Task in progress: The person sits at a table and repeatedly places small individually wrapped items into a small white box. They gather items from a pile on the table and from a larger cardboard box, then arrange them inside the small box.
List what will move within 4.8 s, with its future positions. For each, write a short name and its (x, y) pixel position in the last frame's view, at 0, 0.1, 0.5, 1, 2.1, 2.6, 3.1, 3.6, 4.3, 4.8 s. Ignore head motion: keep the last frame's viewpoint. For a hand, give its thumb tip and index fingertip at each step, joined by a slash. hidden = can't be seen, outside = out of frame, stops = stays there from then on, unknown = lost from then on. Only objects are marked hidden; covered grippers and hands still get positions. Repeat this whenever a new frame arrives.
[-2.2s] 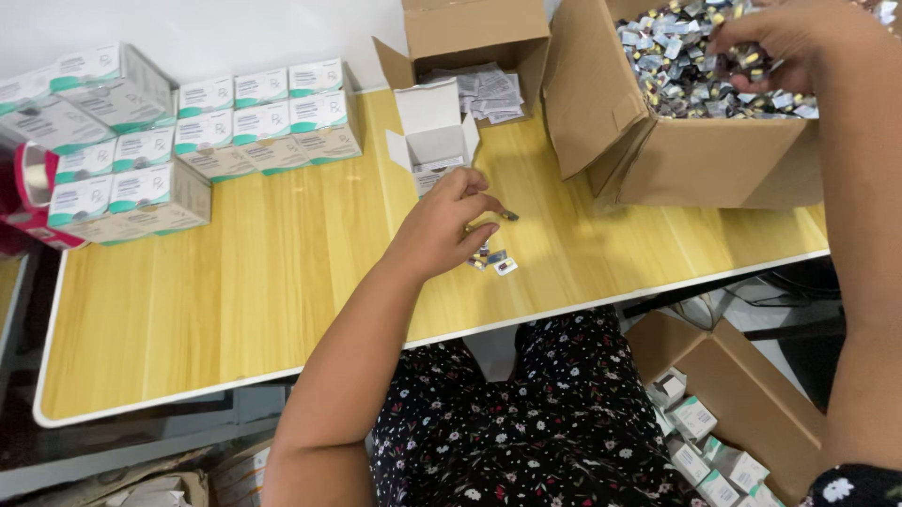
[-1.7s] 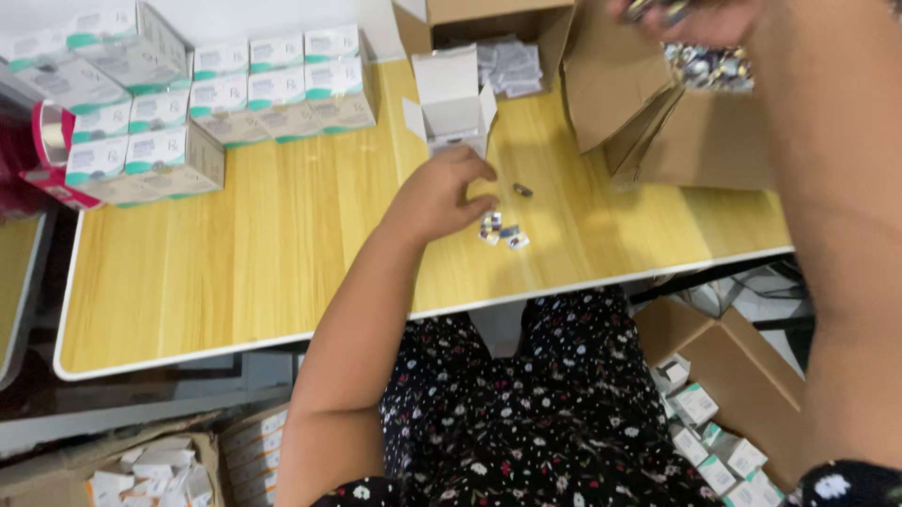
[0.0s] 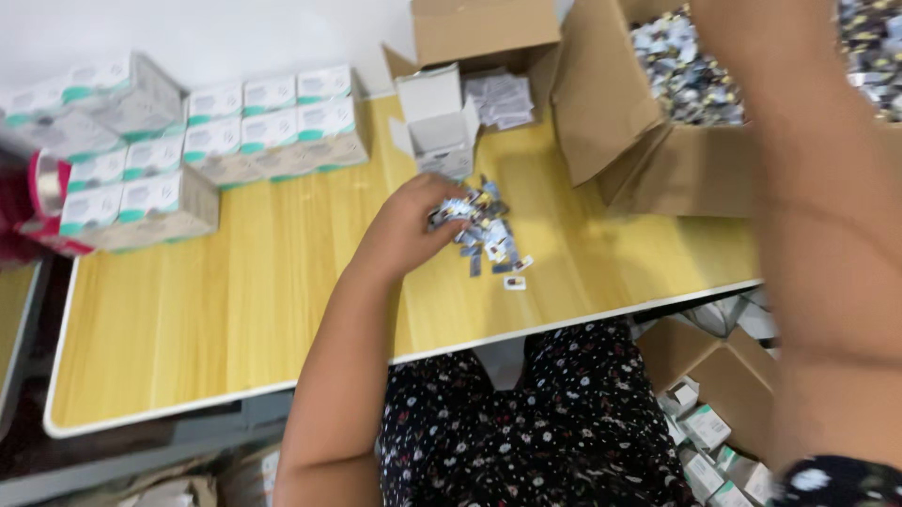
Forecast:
handful of blister-packed capsules: hidden hidden (677, 112) (721, 48) (453, 207) (451, 216) (457, 224) hidden hidden hidden
left hand: (464, 228)/(463, 195) (467, 226)/(467, 196) (469, 216)/(472, 191) (461, 215)/(463, 194) (416, 281)/(395, 213) (435, 259)/(427, 220) (436, 243)/(438, 229) (433, 231)/(430, 217) (406, 185)/(403, 176) (399, 168)/(390, 155)

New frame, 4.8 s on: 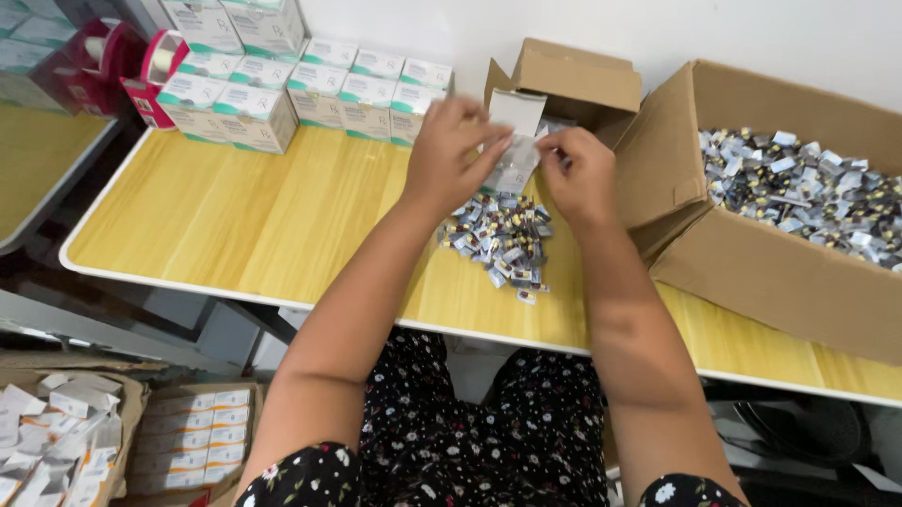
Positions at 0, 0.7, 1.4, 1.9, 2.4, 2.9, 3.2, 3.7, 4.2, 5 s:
blister-packed capsule: hidden hidden hidden hidden (502, 205) (538, 143) hidden hidden hidden hidden
left hand: (504, 144)/(503, 130) (475, 201)/(483, 189) (472, 205)/(479, 200) (496, 153)/(495, 139) (461, 217)/(473, 197) (487, 197)/(491, 186) (502, 150)/(508, 119) (463, 212)/(462, 193) (464, 218)/(470, 196) (483, 189)/(488, 187)
right hand: (544, 147)/(542, 141) (509, 214)/(513, 199) (512, 222)/(510, 210) (511, 224)/(509, 217) (508, 208)/(511, 203) (540, 148)/(537, 143) (513, 210)/(507, 195) (515, 188)/(509, 183) (503, 210)/(489, 192) (519, 188)/(511, 178)

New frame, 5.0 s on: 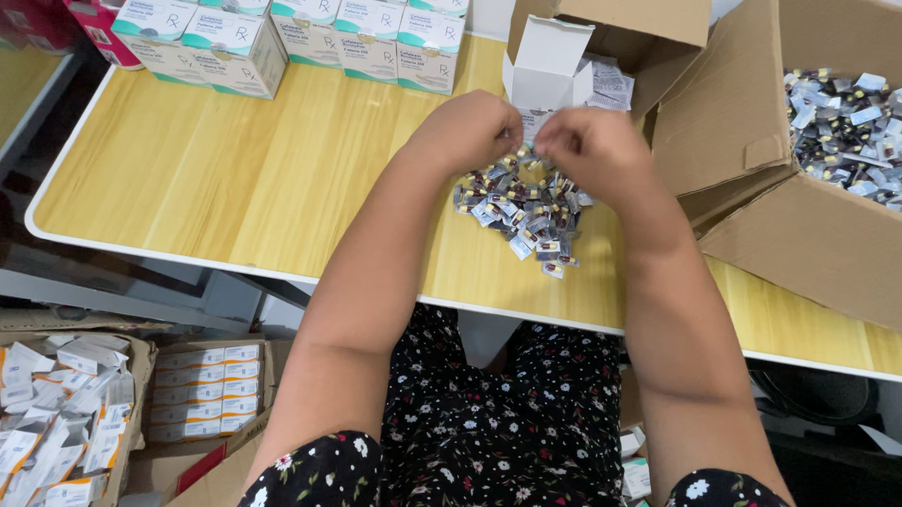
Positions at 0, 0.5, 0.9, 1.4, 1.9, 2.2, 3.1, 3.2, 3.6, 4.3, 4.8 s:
blister-packed capsule: (517, 149) (537, 86) hidden hidden hidden hidden hidden hidden hidden hidden hidden
blister-packed capsule: hidden (528, 175) (553, 109) hidden hidden hidden hidden hidden hidden hidden hidden
blister-packed capsule: hidden hidden hidden hidden hidden hidden (527, 137) (537, 82) hidden hidden hidden
left hand: (507, 145)/(512, 143) (530, 86)/(532, 82) (503, 147)/(518, 138) (502, 157)/(503, 157) (533, 80)/(541, 66) (518, 151)/(524, 146) (533, 146)/(531, 132) (538, 105)/(538, 80) (512, 183)/(521, 165) (516, 200)/(519, 190) (544, 96)/(555, 67)
right hand: (548, 144)/(540, 132) (530, 180)/(527, 171) (567, 99)/(581, 62) (552, 173)/(544, 162) (553, 176)/(547, 168) (553, 180)/(550, 173) (565, 135)/(558, 128) (555, 185)/(546, 170) (540, 204)/(535, 188) (580, 101)/(582, 89) (543, 204)/(531, 186)

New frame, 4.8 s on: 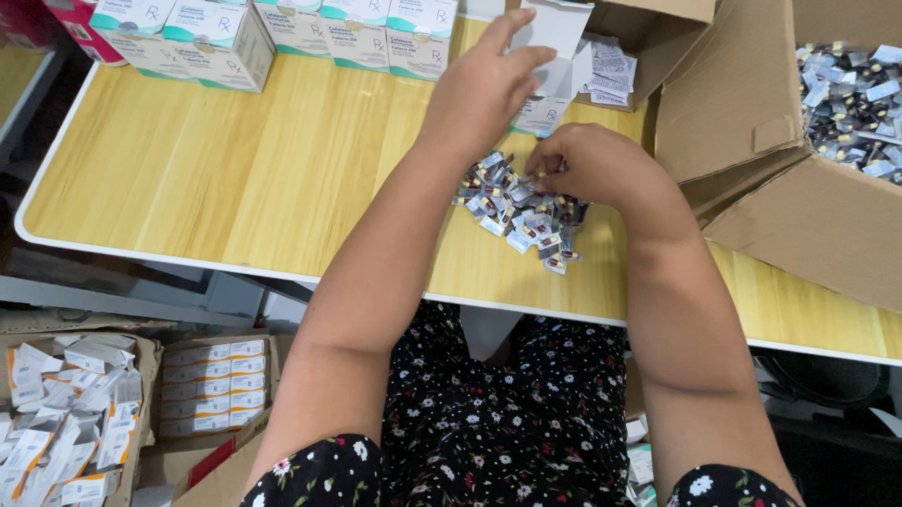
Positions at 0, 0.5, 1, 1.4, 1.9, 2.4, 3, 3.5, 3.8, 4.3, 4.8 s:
blister-packed capsule: (537, 179) (546, 164) (534, 164) (568, 92) hidden hidden hidden hidden hidden hidden hidden
blister-packed capsule: hidden hidden hidden hidden hidden hidden (517, 160) (536, 94) (536, 94) hidden hidden
left hand: (538, 81)/(549, 49) (504, 156)/(502, 149) (495, 161)/(500, 159) (496, 169)/(499, 165) (501, 182)/(501, 170) (501, 174)/(504, 167) (508, 159)/(507, 153) (531, 64)/(538, 49) (507, 115)/(507, 113) (475, 171)/(476, 158) (518, 140)/(515, 135)
right hand: (542, 193)/(529, 175) (559, 163)/(551, 158) (550, 167)/(545, 162) (573, 86)/(578, 71) (551, 183)/(551, 173) (561, 138)/(560, 133) (538, 191)/(534, 166) (542, 143)/(536, 127) (565, 90)/(579, 60) (560, 176)/(553, 167) (581, 83)/(594, 66)

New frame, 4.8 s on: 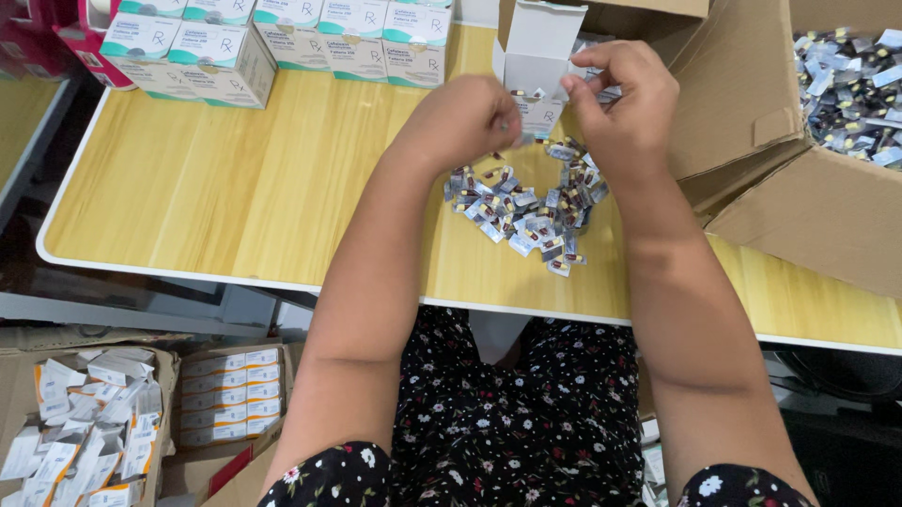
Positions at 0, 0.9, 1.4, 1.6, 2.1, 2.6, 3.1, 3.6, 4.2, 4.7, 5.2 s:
left hand: (509, 140)/(505, 135) (493, 159)/(500, 150) (541, 75)/(548, 50) (519, 120)/(522, 110) (490, 162)/(499, 161) (527, 79)/(544, 54) (445, 154)/(450, 129) (492, 161)/(504, 155) (482, 171)/(493, 158) (518, 85)/(526, 76) (508, 141)/(515, 132)
right hand: (568, 80)/(579, 62) (555, 149)/(558, 141) (573, 167)/(560, 147) (563, 205)/(545, 177) (565, 170)/(554, 160) (553, 157)/(554, 142) (541, 192)/(544, 178) (545, 155)/(537, 128) (544, 106)/(560, 77) (532, 182)/(516, 169) (537, 183)/(532, 178)

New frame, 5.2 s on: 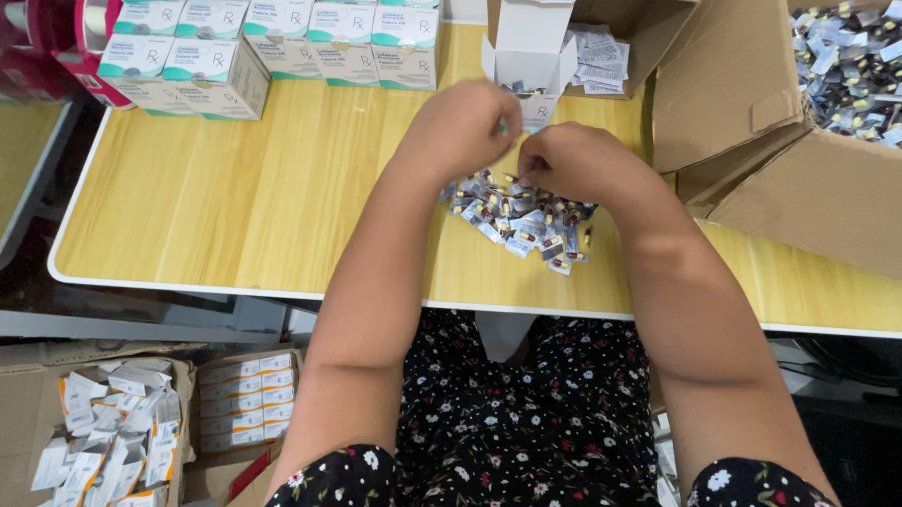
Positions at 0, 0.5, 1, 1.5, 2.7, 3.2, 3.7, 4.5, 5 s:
blister-packed capsule: hidden hidden (501, 173) (529, 118) hidden hidden hidden hidden hidden
blister-packed capsule: hidden hidden hidden hidden hidden (538, 152) (551, 126) hidden hidden
left hand: (502, 141)/(507, 131) (471, 180)/(479, 164) (489, 179)/(491, 163) (523, 125)/(514, 109) (468, 208)/(476, 161) (495, 156)/(502, 137) (522, 74)/(526, 71) (482, 168)/(497, 153) (485, 182)/(487, 165)
right hand: (534, 181)/(529, 176) (529, 178)/(523, 168) (563, 94)/(560, 83) (547, 182)/(546, 171) (537, 190)/(528, 164) (555, 159)/(552, 147) (550, 130)/(551, 108) (536, 123)/(532, 108) (549, 182)/(530, 167)

